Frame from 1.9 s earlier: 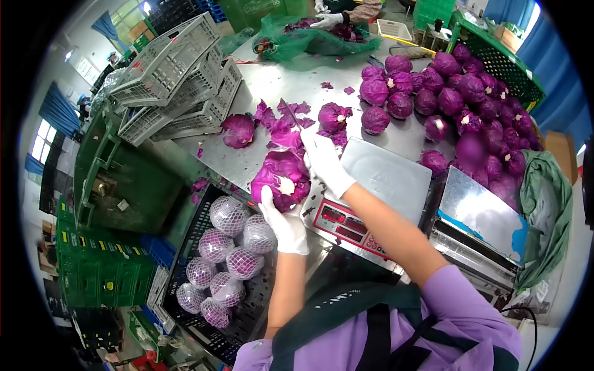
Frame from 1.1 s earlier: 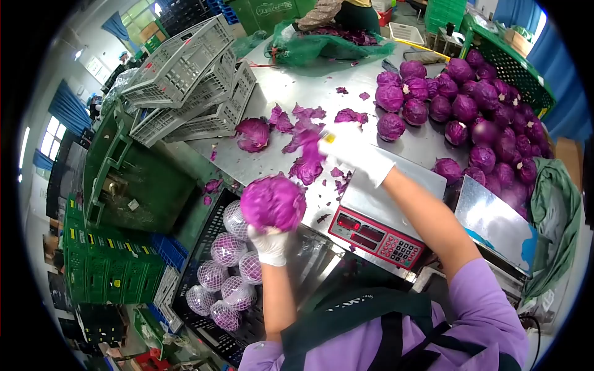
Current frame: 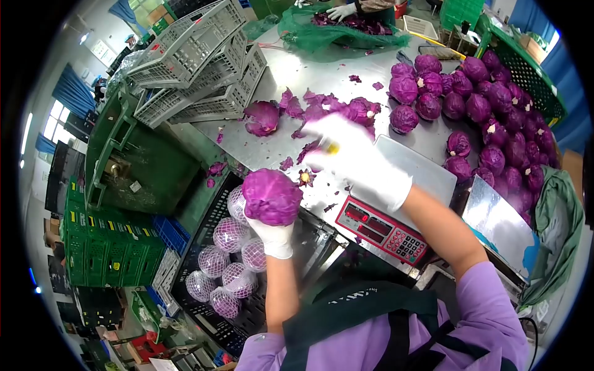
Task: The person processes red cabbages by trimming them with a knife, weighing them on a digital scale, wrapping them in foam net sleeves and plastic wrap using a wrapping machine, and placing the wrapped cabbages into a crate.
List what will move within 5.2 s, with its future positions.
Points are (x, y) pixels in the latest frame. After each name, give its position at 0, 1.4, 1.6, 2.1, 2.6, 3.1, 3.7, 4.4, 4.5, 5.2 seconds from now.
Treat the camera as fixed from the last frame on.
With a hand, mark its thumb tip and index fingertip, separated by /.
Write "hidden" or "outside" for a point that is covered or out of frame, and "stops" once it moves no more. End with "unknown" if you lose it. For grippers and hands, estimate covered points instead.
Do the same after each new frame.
red cabbage: (271, 197) (296, 203) (298, 203) (300, 204) (304, 199) (304, 203) (301, 203) (303, 204) stops
curved knife with yellow handle: (329, 147) (308, 214) (333, 178) (307, 212) (337, 174) (309, 179) (375, 109) (306, 193) (306, 201) (362, 160)
left hand: (244, 203)/(259, 182) (266, 208)/(273, 181) (276, 211)/(278, 180) (277, 208)/(276, 183) (272, 198)/(288, 179) (276, 201)/(286, 185) (266, 198)/(288, 182) (271, 202)/(281, 188) (270, 205)/(281, 189) (270, 200)/(290, 184)
right hand: (308, 162)/(308, 131) (322, 226)/(317, 187) (325, 214)/(334, 198) (328, 224)/(322, 181) (359, 185)/(332, 182) (319, 195)/(321, 180) (351, 137)/(338, 139) (325, 201)/(321, 190) (329, 205)/(321, 194) (340, 168)/(341, 162)

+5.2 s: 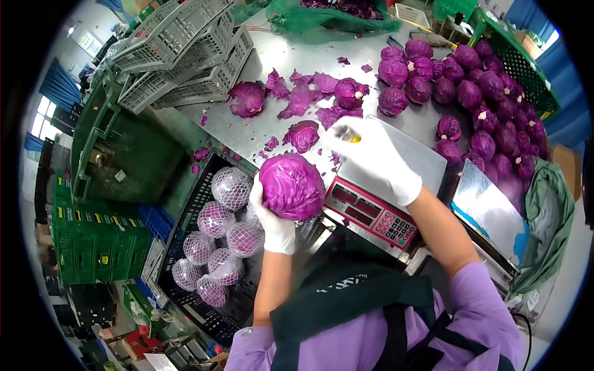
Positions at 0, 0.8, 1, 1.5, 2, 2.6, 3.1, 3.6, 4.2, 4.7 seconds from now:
red cabbage: (291, 186) (275, 192) (269, 190) (343, 165) (415, 173) stops
curved knife with yellow handle: (351, 136) (327, 126) (322, 141) (318, 144) (315, 148) stops
left hand: (254, 178)/(275, 161) (247, 188)/(275, 169) (249, 187)/(273, 170) (344, 169)/(334, 148) (431, 179)/(416, 154) (429, 182)/(418, 160) (408, 238)/(404, 231) (409, 239)/(409, 232) (402, 233)/(399, 224) (478, 230)/(481, 214)
right hand: (328, 143)/(329, 137) (316, 139)/(321, 143) (311, 148)/(317, 146) (376, 204)/(370, 199) (438, 258)/(435, 250) (525, 266)/(526, 262) (522, 273)/(519, 274) (523, 279)/(524, 275) (535, 255)/(534, 251) (492, 233)/(491, 232)

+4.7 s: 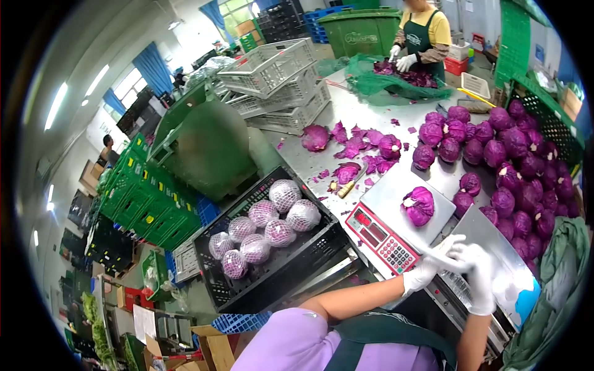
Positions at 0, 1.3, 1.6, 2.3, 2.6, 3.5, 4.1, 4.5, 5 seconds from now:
red cabbage: (418, 206) (418, 206) (418, 206) (409, 205) (415, 235) (470, 248) (505, 279) (503, 271) (503, 272)
white foam net sleeve: (445, 259) (413, 257) (432, 244) (406, 213) (413, 243) (478, 250) (504, 278) (500, 268) (502, 272)
left hand: (453, 247)/(462, 238) (399, 222)/(416, 231) (409, 252)/(401, 254) (400, 215)/(407, 199) (403, 204)/(427, 219) (468, 247)/(474, 239) (504, 254)/(499, 271) (494, 232)/(488, 251) (436, 255)/(454, 257)
right hand: (473, 258)/(471, 256) (417, 269)/(413, 265) (463, 215)/(462, 220) (432, 204)/(417, 203) (453, 239)/(442, 238) (507, 270)/(515, 255) (533, 272)/(519, 282) (531, 261)/(518, 283) (504, 337)/(508, 324)

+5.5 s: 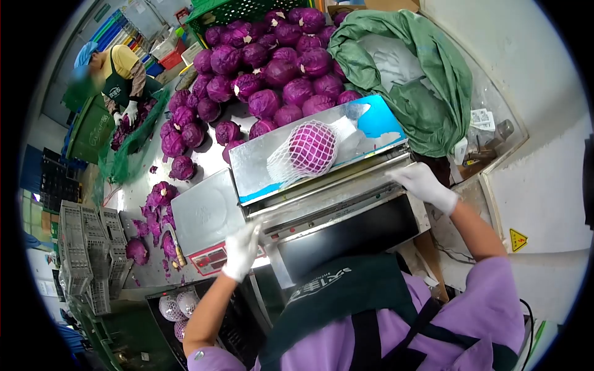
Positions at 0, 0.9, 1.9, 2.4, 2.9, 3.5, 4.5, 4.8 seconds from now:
red cabbage: (312, 147) (317, 177) (310, 247) (288, 265) (265, 295) (265, 325) (187, 226) (187, 234)
white foam net sleeve: (310, 149) (316, 178) (312, 247) (290, 265) (266, 296) (266, 325) (187, 226) (187, 234)
clear plastic wrap sheet: (325, 199) (310, 203) (318, 247) (297, 261) (264, 294) (263, 323) (187, 226) (187, 234)
left hand: (258, 227)/(260, 219) (303, 177)/(302, 164) (260, 265)/(265, 265) (249, 265)/(254, 262) (253, 262)/(256, 258) (277, 280)/(289, 272) (202, 238)/(175, 216) (129, 237)/(123, 239)
right hand: (396, 174)/(390, 173) (332, 170)/(322, 161) (365, 214)/(363, 220) (329, 231)/(328, 227) (252, 274)/(249, 268) (213, 331)/(210, 327) (243, 226)/(238, 226) (243, 226)/(238, 228)

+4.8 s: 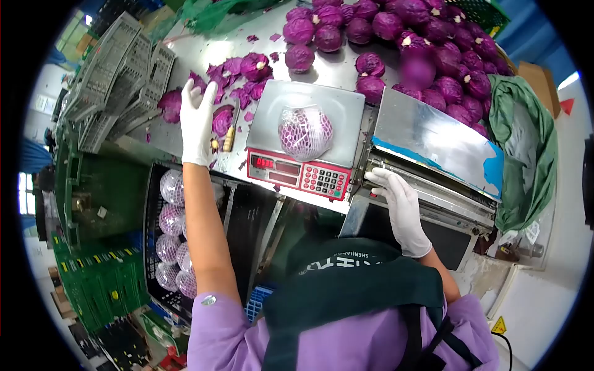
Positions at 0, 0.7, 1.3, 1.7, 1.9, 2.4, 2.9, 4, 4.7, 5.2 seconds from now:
red cabbage: (305, 132) (236, 168) (206, 284) stops
white foam net sleeve: (305, 132) (236, 168) (206, 284) stops
clear plastic wrap sheet: (305, 132) (236, 168) (206, 284) stops
red cabbage: (417, 70) (417, 70) (417, 70) (417, 70) (417, 70) (418, 74) (416, 70) (396, 124) (400, 144) (413, 146)
left hand: (214, 83)/(194, 80) (259, 177)/(221, 153) (216, 288)/(192, 288) (214, 300)/(208, 289) (190, 209)/(178, 200) (422, 66)/(398, 62) (424, 62)/(416, 60) (409, 119)/(434, 139) (391, 134)/(393, 117) (418, 177)/(427, 116)
right hand: (392, 176)/(376, 170) (367, 186)/(353, 187) (318, 204)/(306, 206) (330, 205)/(318, 211) (365, 202)/(354, 202) (475, 196)/(468, 192) (492, 198)/(484, 193) (460, 191)/(455, 187) (434, 188)/(454, 149) (443, 165)/(436, 132)

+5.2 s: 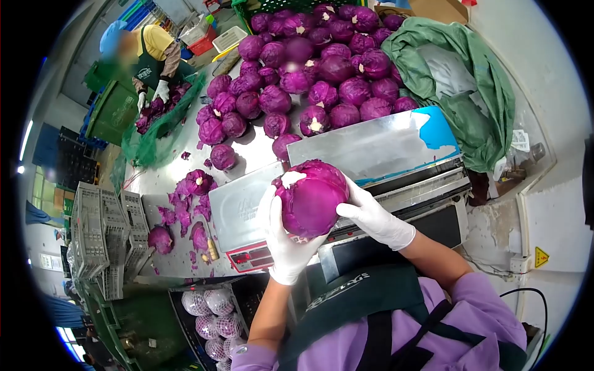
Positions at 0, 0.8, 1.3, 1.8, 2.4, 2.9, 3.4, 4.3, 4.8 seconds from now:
red cabbage: (311, 198) (237, 213) (235, 215) (234, 217) (234, 217) (234, 217) (234, 217) (228, 233) (274, 241)
white foam net sleeve: hidden hidden hidden (415, 219) (345, 282) (272, 232) (274, 236) (241, 258) (274, 247)
left hand: (328, 223)/(277, 191) (240, 207)/(213, 213) (227, 213)/(213, 222) (275, 218)/(256, 210) (277, 251)/(282, 233) (240, 263)/(249, 255) (266, 249)/(270, 251) (212, 257)/(230, 231) (271, 244)/(278, 229)
right hand: (334, 205)/(326, 171) (463, 111)/(468, 108) (471, 101)/(475, 93) (401, 146)/(393, 140) (294, 238)/(286, 237) (282, 233)/(278, 247) (261, 198)/(268, 204) (235, 246)/(248, 262) (287, 206)/(291, 222)

